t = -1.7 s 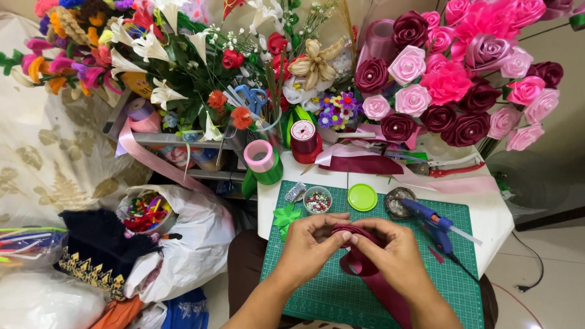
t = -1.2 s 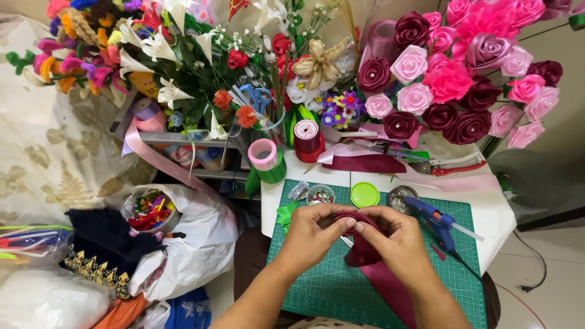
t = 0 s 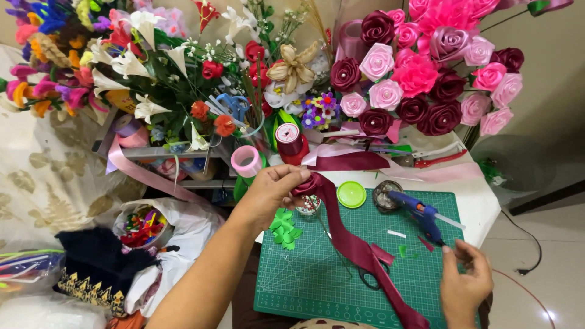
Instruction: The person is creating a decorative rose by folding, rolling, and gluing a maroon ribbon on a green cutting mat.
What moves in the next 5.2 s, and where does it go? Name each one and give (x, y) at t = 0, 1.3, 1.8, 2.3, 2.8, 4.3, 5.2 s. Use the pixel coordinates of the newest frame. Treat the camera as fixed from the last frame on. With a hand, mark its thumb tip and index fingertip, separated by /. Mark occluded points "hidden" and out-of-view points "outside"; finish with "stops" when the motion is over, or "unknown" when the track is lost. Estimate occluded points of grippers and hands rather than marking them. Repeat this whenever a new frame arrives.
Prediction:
maroon ribbon rose with wire stem and ribbon tail: (308, 184) (321, 189) (322, 189) (322, 188) (319, 189) (346, 209) (352, 216)
blue hot glue gun: (419, 211) (394, 232) (394, 229) (391, 229) (433, 204) (419, 209) (419, 209)
left hand: (307, 174)/(312, 176) (321, 179)/(323, 181) (322, 179)/(323, 182) (322, 178)/(322, 181) (320, 178)/(322, 182) (349, 205)/(351, 205) (351, 222)/(339, 194)
right hand: (450, 248)/(459, 242) (385, 246)/(391, 224) (384, 243)/(389, 222) (384, 242)/(385, 234) (427, 213)/(427, 221) (356, 231)/(355, 222) (356, 225)/(351, 211)

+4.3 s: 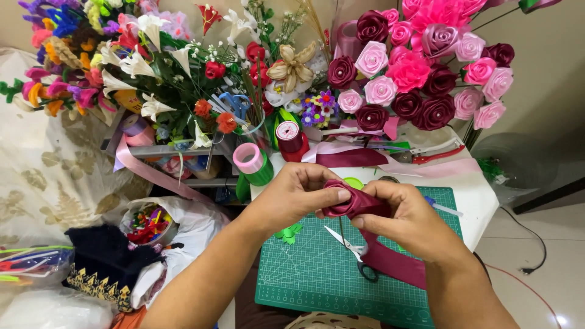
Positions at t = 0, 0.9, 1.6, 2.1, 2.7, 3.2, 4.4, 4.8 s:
maroon ribbon rose with wire stem and ribbon tail: (344, 200) (351, 208) (342, 224) (342, 224) (343, 220) stops
left hand: (346, 195)/(349, 195) (349, 213)/(337, 187) (341, 225)/(338, 208) (343, 225)/(342, 206) (338, 213)/(340, 213) (337, 209)/(341, 209) (346, 219)/(346, 200) (344, 213)/(347, 207)
right hand: (354, 222)/(354, 213) (355, 217)/(351, 205) (342, 227)/(337, 224) (344, 227)/(338, 224) (344, 232)/(354, 197) (353, 217)/(347, 204) (346, 223)/(341, 216) (350, 220)/(347, 213)

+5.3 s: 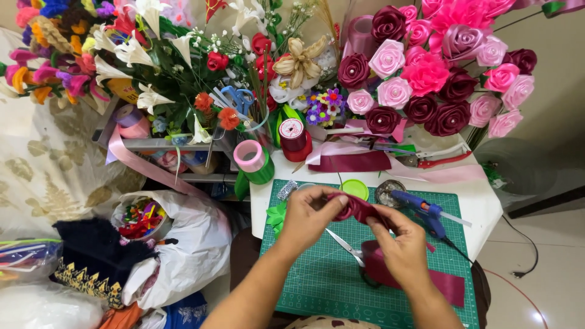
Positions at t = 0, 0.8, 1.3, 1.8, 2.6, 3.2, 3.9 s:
maroon ribbon rose with wire stem and ribbon tail: (348, 208) (338, 188) (327, 191) (335, 193) (341, 195) stops
blue hot glue gun: (422, 208) (424, 212) (447, 217) (415, 244) (416, 243) (454, 215) (423, 209)
left hand: (346, 199)/(348, 197) (346, 177)/(344, 183) (333, 179)/(333, 186) (342, 181)/(342, 189) (348, 183)/(349, 190) stops
right hand: (370, 220)/(366, 207) (428, 234)/(445, 216) (436, 228)/(433, 217) (405, 259)/(416, 234) (406, 261)/(422, 234) (446, 230)/(446, 224) (424, 240)/(445, 239)

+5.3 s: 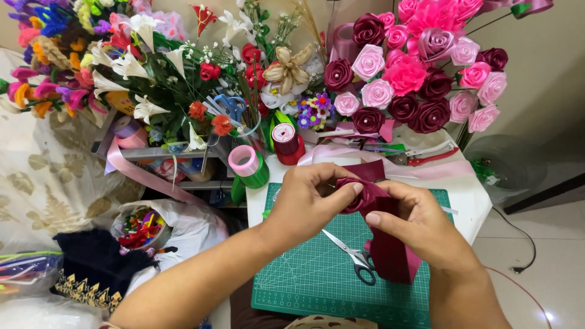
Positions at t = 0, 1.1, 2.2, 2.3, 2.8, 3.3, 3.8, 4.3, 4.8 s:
maroon ribbon rose with wire stem and ribbon tail: (355, 196) (344, 220) (333, 206) stops
left hand: (360, 185)/(361, 189) (339, 220)/(341, 212) (331, 201)/(332, 196) (331, 202)/(332, 197) (329, 201)/(330, 196) (328, 201)/(323, 198) (322, 202)/(321, 191) (330, 206)/(329, 195) (332, 206)/(332, 194)
right hand: (367, 215)/(358, 191) (342, 224)/(336, 219) (338, 200)/(340, 188) (344, 197)/(339, 188) (344, 205)/(333, 191) (344, 214)/(337, 203) (338, 217)/(337, 204) (334, 213)/(334, 200) (336, 212)/(334, 202)

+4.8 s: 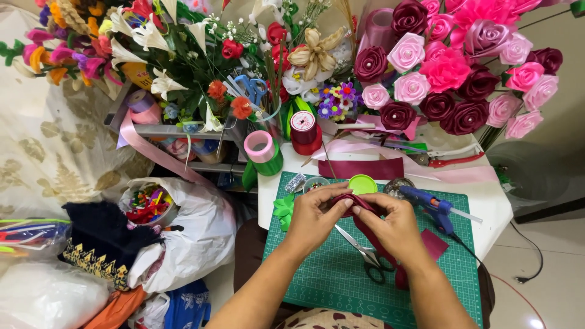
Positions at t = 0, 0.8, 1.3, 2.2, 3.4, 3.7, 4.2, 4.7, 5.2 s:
maroon ribbon rose with wire stem and ribbon tail: (349, 204) (306, 200) (320, 214) (321, 195) (337, 200) (338, 200) (333, 198) (335, 199) (346, 207)
blue hot glue gun: (433, 205) (433, 205) (433, 205) (433, 208) (410, 240) (411, 240) (454, 225) (429, 202) (435, 207)
left hand: (351, 202)/(353, 189) (310, 181)/(322, 181) (327, 203)/(330, 212) (323, 185)/(327, 189) (342, 190)/(344, 195) (343, 189)/(344, 195) (337, 186)/(341, 194) (341, 187)/(338, 193) (354, 194)/(356, 201)
right hand: (354, 208)/(352, 197) (451, 239)/(443, 228) (387, 261)/(393, 230) (427, 218)/(438, 206) (398, 253)/(401, 245) (400, 253)/(401, 246) (439, 236)/(440, 228) (412, 219)/(427, 206) (432, 220)/(455, 180)

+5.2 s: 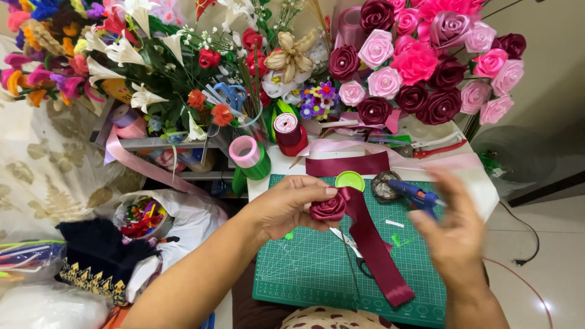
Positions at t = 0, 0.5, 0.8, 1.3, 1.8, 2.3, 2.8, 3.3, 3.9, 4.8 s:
maroon ribbon rose with wire stem and ribbon tail: (329, 207) (342, 223) (350, 210) (363, 203) (358, 216) (344, 217) (334, 211) (336, 208) (331, 205) (341, 215)
left hand: (335, 193)/(339, 200) (348, 206)/(345, 213) (354, 193)/(355, 199) (356, 194)/(359, 187) (344, 209)/(351, 199) (339, 217)/(338, 200) (327, 199)/(332, 197) (327, 199)/(332, 199) (322, 194)/(327, 192) (343, 218)/(341, 199)
right hand: (413, 212)/(432, 171) (362, 238)/(364, 226) (364, 221)/(360, 215) (361, 213)/(362, 194) (359, 221)/(357, 209) (348, 222)/(343, 211) (347, 216)/(358, 192) (348, 199)/(340, 193) (346, 216)/(342, 203) (345, 220)/(347, 209)

